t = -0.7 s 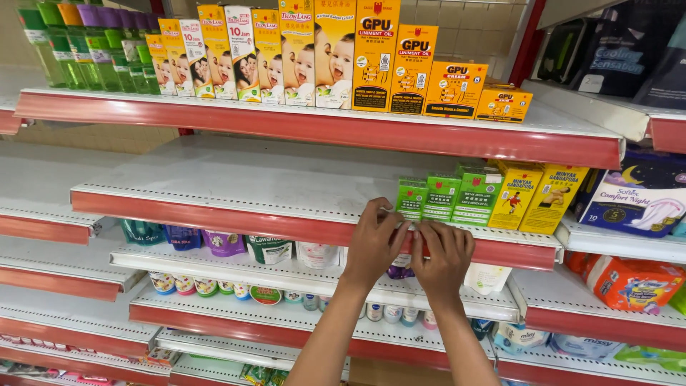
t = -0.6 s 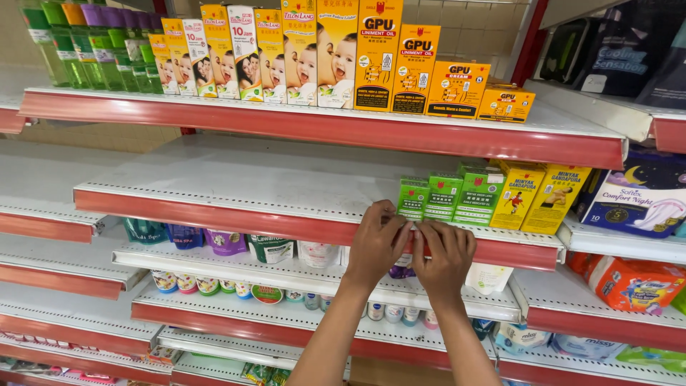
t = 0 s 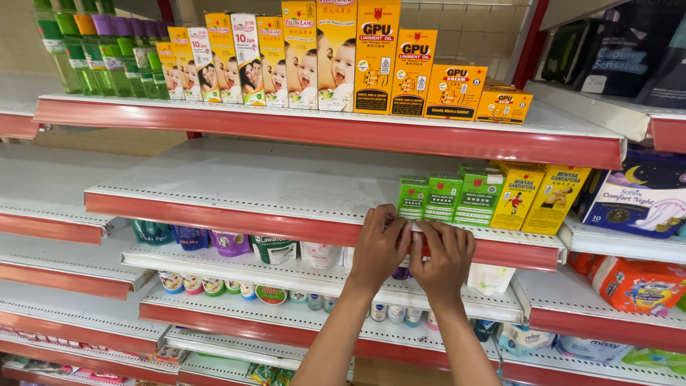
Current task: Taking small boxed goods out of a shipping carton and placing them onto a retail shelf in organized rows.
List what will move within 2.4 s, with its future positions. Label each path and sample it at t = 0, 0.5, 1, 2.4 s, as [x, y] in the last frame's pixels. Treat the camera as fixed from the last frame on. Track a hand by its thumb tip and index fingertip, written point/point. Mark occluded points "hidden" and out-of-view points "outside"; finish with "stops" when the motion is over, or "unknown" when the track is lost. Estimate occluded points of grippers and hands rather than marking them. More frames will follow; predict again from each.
left hand: [411, 227]/[406, 222] [411, 226]/[406, 222] [410, 227]/[407, 220] outside/[357, 384]
right hand: [418, 232]/[419, 221] [417, 232]/[419, 220] [418, 231]/[419, 217] outside

